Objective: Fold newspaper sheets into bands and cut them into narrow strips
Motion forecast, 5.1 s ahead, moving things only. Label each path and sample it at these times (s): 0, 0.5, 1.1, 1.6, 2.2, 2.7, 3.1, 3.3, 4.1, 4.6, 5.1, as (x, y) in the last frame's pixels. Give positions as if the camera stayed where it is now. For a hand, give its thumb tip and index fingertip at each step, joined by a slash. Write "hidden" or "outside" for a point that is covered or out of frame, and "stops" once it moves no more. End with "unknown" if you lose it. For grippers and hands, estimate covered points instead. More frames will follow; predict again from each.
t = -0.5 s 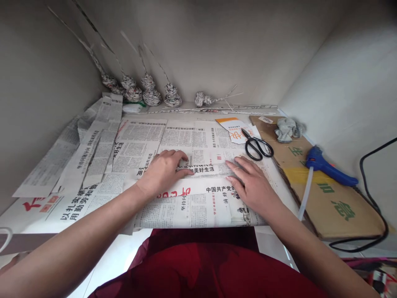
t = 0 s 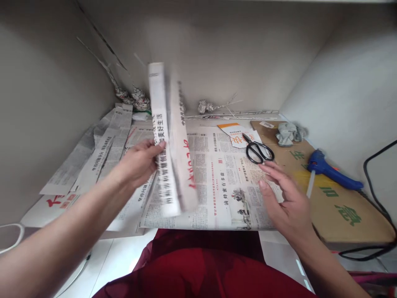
folded newspaper sheet: (172, 145) (196, 176) (197, 182) (193, 186) (188, 184) (192, 186) (195, 185) (193, 186) stops
left hand: (167, 146)/(170, 147) (211, 211)/(213, 208) (172, 191)/(177, 175) (170, 194)/(176, 178) (152, 188)/(151, 161) (149, 191)/(162, 181) (146, 193)/(163, 184) (155, 192)/(162, 183) (170, 195)/(161, 193) (168, 194)/(161, 191) (168, 193)/(161, 187)
right hand: (262, 183)/(260, 166) (239, 204)/(236, 184) (225, 194)/(223, 175) (213, 198)/(205, 182) (223, 195)/(208, 183) (235, 194)/(229, 175) (245, 195)/(237, 175) (244, 194)/(233, 181) (210, 197)/(219, 203) (209, 195)/(223, 199) (209, 195)/(221, 198)

